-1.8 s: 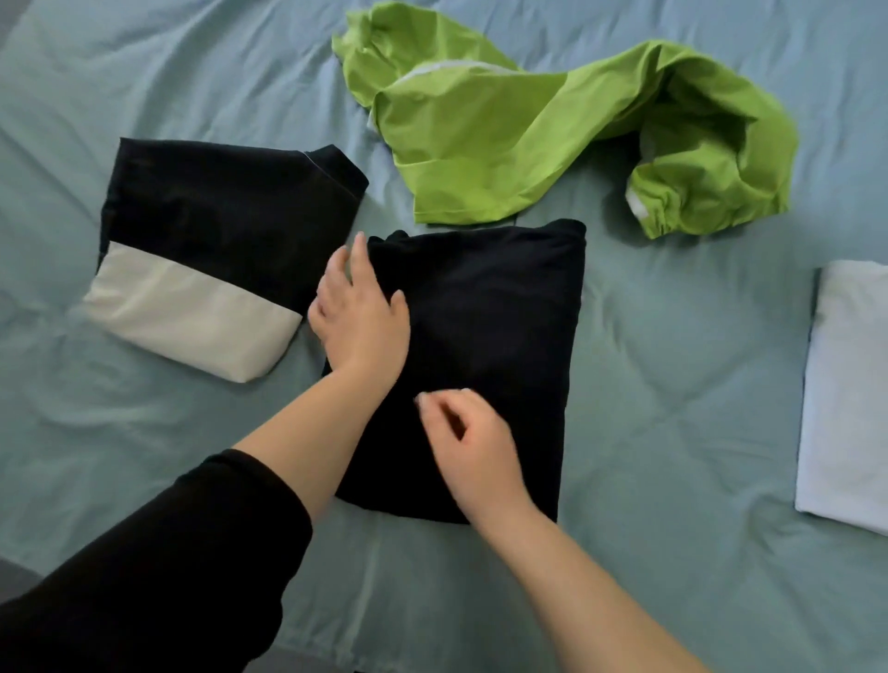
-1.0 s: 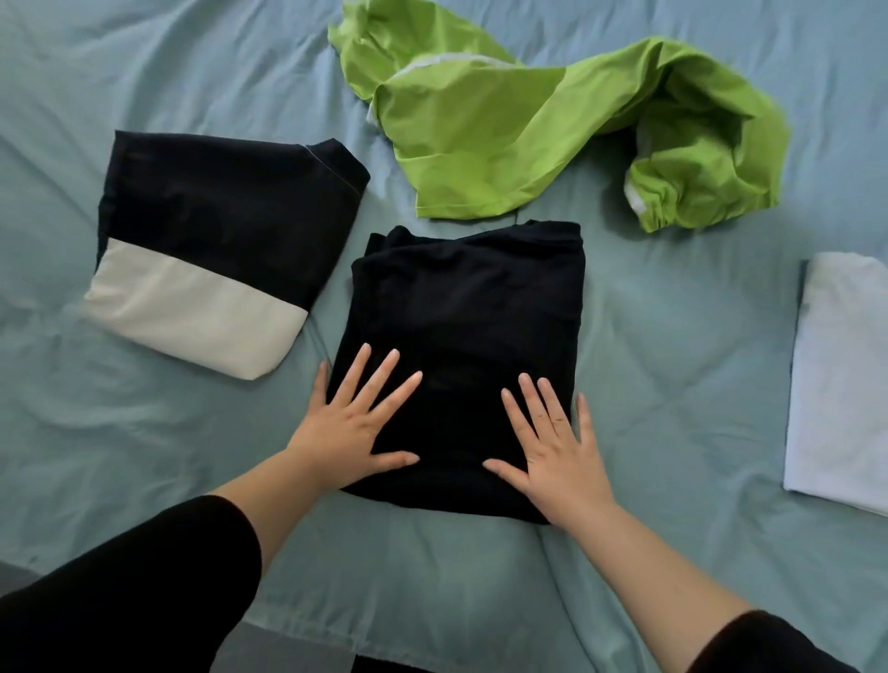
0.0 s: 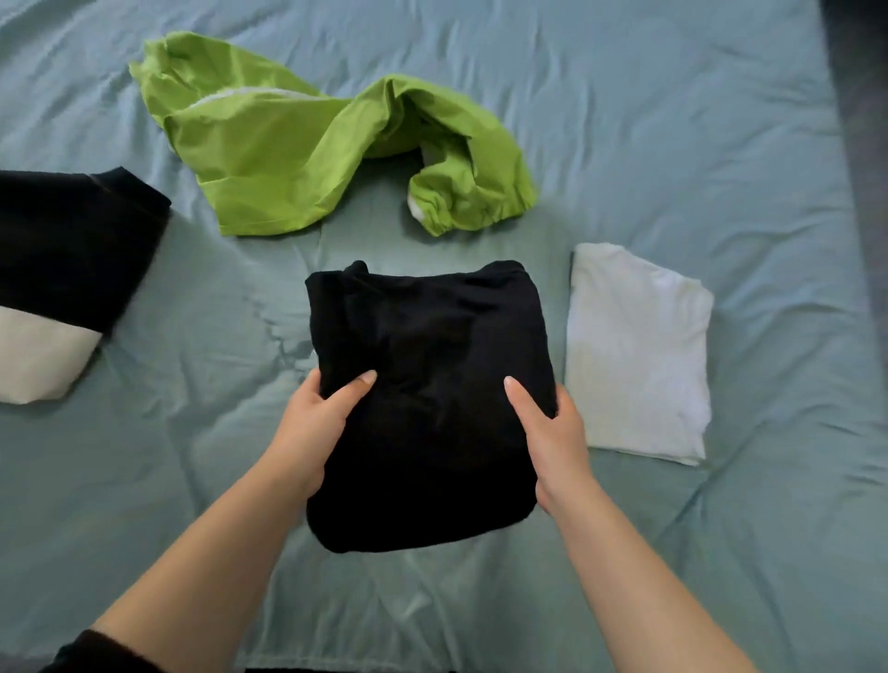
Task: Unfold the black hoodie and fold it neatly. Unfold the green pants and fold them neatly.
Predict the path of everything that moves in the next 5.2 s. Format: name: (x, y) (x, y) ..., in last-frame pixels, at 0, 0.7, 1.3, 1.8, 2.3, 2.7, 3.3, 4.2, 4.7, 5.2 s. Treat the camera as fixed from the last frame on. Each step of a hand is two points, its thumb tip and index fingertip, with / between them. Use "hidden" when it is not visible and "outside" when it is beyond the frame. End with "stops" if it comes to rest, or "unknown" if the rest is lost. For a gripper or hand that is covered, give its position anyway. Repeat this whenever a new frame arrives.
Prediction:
folded black hoodie: (427, 400) (630, 358) (644, 364) stops
green pants with white stripes: (330, 142) (330, 142) (330, 142) (330, 142) (335, 161) (319, 215) (303, 245) (372, 222) (306, 251) (354, 417)
left hand: (373, 372)/(366, 358) (614, 342)/(566, 316) (626, 435)/(607, 349) (413, 345)/(328, 299) (407, 345)/(326, 302) (389, 337)/(335, 284) (291, 319)/(317, 297) unknown
right hand: (505, 380)/(518, 371) (728, 390)/(751, 379) (638, 419)/(682, 371) (482, 314)/(511, 257) (438, 234)/(437, 235) (394, 328)/(389, 335) (376, 477)/(390, 424) unknown

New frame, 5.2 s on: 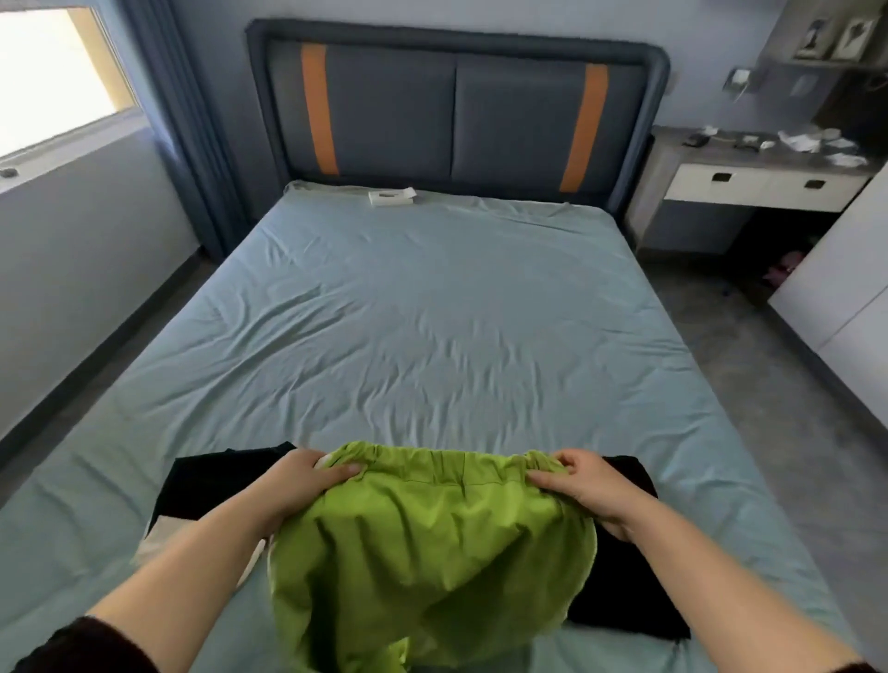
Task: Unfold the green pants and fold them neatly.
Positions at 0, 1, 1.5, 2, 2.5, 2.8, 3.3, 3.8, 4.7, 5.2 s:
green pants with white stripes: (430, 562) (435, 576) (427, 561) (430, 533) (427, 543) (429, 545) (415, 555) (412, 563) (414, 559) (423, 562)
left hand: (361, 468)/(348, 484) (384, 469)/(369, 434) (403, 505)/(385, 475) (382, 597)/(336, 563) (335, 650)/(334, 626) (343, 617)/(354, 604) (307, 584)/(317, 584) (287, 661)/(295, 672) (397, 672)/(389, 634) (467, 648)/(414, 626)
right hand: (525, 478)/(535, 480) (473, 465)/(486, 436) (438, 489)/(455, 465) (394, 600)/(392, 600) (397, 629)/(404, 645) (403, 604)/(414, 594) (365, 621)/(348, 655) (355, 642)/(364, 638) (483, 651)/(504, 656) (532, 605)/(540, 613)

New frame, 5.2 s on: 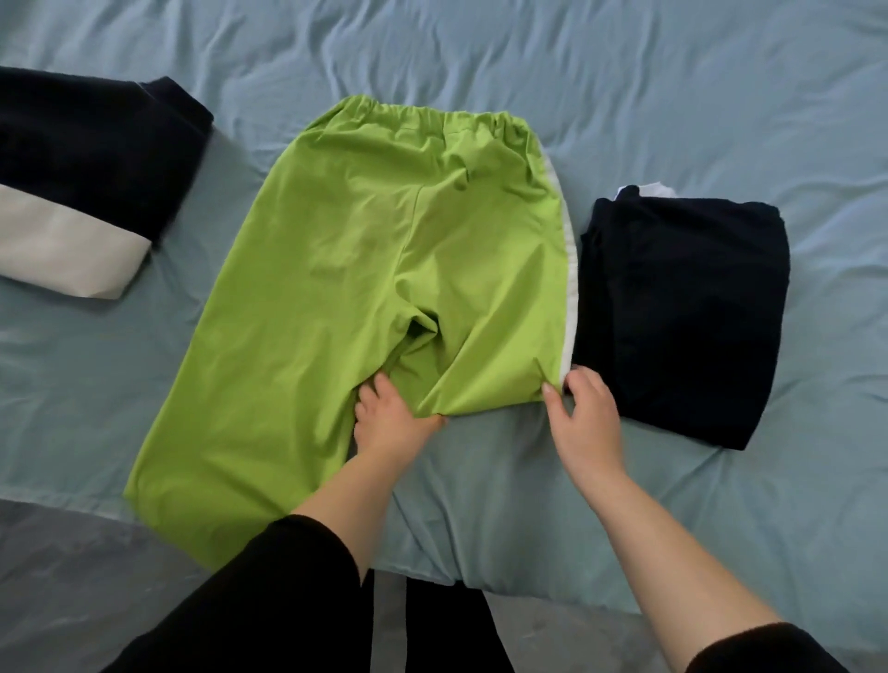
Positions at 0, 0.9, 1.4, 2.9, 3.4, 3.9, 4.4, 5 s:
green pants with white stripes: (395, 305) (398, 322) (403, 359) (388, 344) (388, 324) (367, 315) (388, 302) (398, 311)
left hand: (444, 414)/(376, 377) (433, 437)/(447, 431) (425, 542)/(437, 544) (325, 489)/(326, 473) (232, 308)/(227, 309) (226, 252)/(227, 267) (274, 181)/(269, 195) (312, 98)/(315, 106)
right hand: (548, 386)/(559, 399) (550, 403)/(515, 414) (522, 582)/(507, 583) (400, 566)/(401, 529) (291, 368)/(314, 325) (278, 317)/(305, 275) (307, 249)/(332, 210) (347, 178)/(380, 146)

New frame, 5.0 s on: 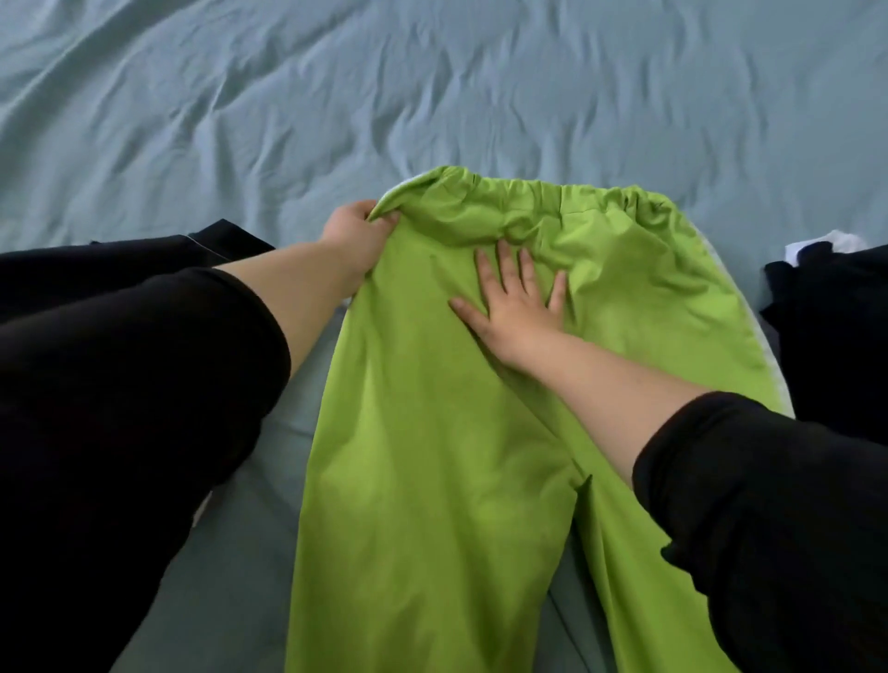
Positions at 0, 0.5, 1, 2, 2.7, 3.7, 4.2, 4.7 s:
green pants with white stripes: (534, 444) (554, 460) (545, 517) (690, 564) (701, 537) (678, 553) (669, 525) (673, 523)
left hand: (400, 208)/(402, 216) (349, 560)/(341, 557) outside outside outside outside (555, 584)/(580, 587) (576, 630)/(585, 596)
right hand: (455, 295)/(483, 247) (429, 568)/(460, 485) outside/(427, 630) (784, 602)/(752, 565) (843, 614)/(852, 628) outside (777, 570)/(776, 558) (788, 548)/(794, 554)

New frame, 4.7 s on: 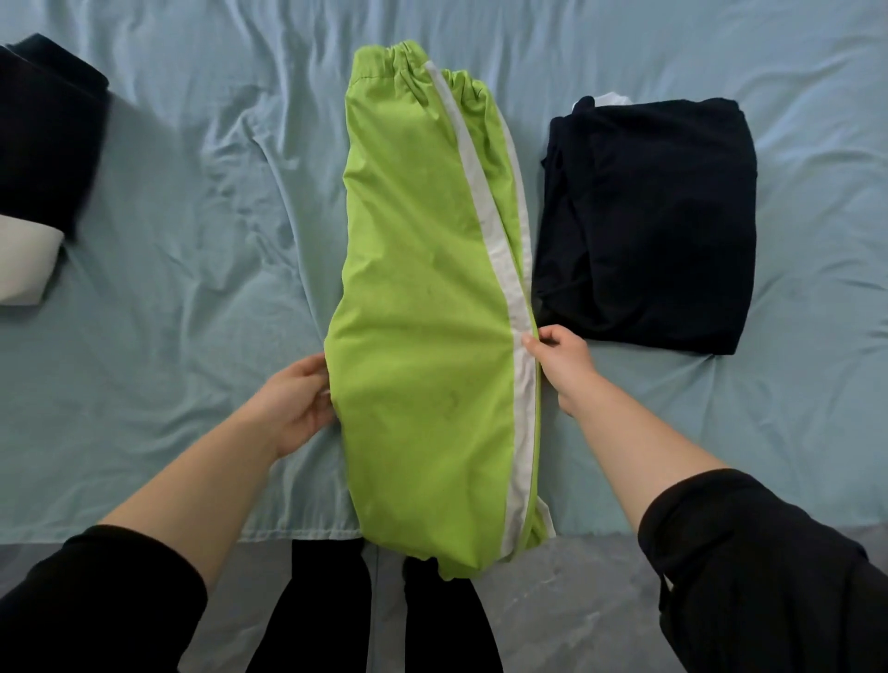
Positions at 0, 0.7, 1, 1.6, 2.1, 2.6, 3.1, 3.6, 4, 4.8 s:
green pants with white stripes: (433, 312) (437, 308) (434, 308) (428, 312) (426, 333) (426, 328) (406, 362) (407, 352) (409, 338) (415, 268)
left hand: (341, 374)/(357, 357) (341, 309)/(346, 306) (319, 308)/(328, 297) (366, 450)/(376, 454) (392, 535)/(388, 548) (353, 409)/(352, 415) (318, 386)/(318, 398) (355, 274)/(350, 273) (360, 202)/(364, 223) (361, 105)/(359, 106)
right hand: (524, 337)/(527, 340) (514, 338)/(511, 347) (528, 331)/(536, 348) (520, 472)/(523, 488) (505, 550)/(506, 540) (513, 412)/(528, 429) (494, 399)/(512, 396) (469, 233)/(472, 246) (433, 155)/(444, 158) (504, 126)/(505, 134)

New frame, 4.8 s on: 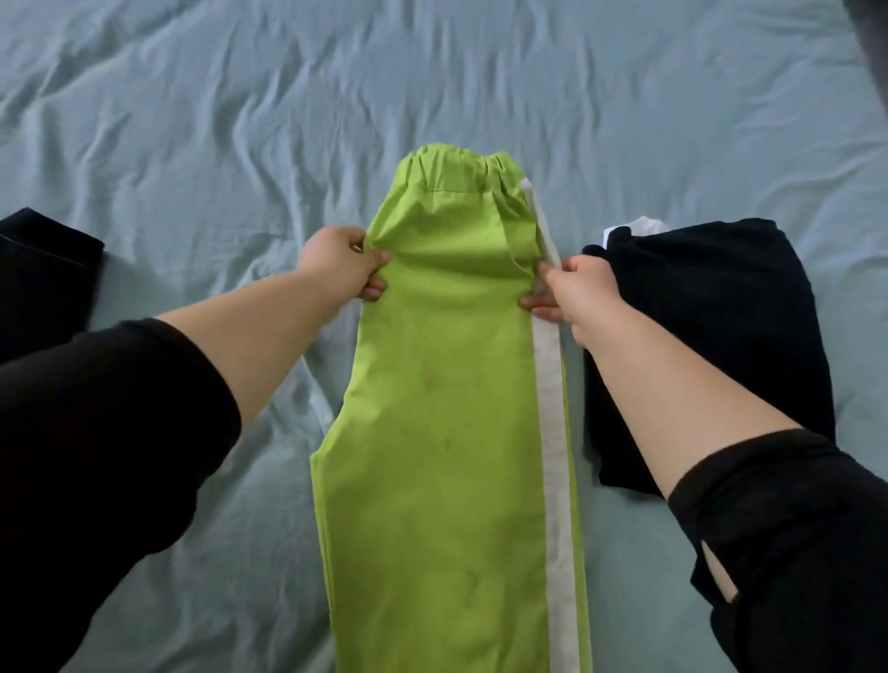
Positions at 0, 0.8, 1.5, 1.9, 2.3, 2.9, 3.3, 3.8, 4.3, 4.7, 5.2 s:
green pants with white stripes: (451, 423) (461, 444) (458, 468) (461, 558) (457, 570) (455, 577) (453, 546) (445, 398) (445, 398) (450, 395) (458, 471)
left hand: (386, 255)/(383, 254) (446, 496)/(431, 389) (397, 316)/(402, 299) (370, 476)/(394, 469) (413, 492)/(403, 495) (394, 519)/(325, 513) (385, 462)/(373, 455) (449, 350)/(424, 281) (395, 561)/(426, 496) (411, 533)/(449, 483) (412, 611)/(447, 571)
right hand: (540, 265)/(542, 273) (472, 467)/(482, 401) (552, 323)/(553, 305) (576, 490)/(558, 451) (525, 504)/(541, 498) (553, 520)/(569, 513) (555, 467)/(561, 476) (461, 339)/(480, 291) (578, 523)/(523, 474) (555, 498)/(500, 463) (576, 582)/(522, 550)

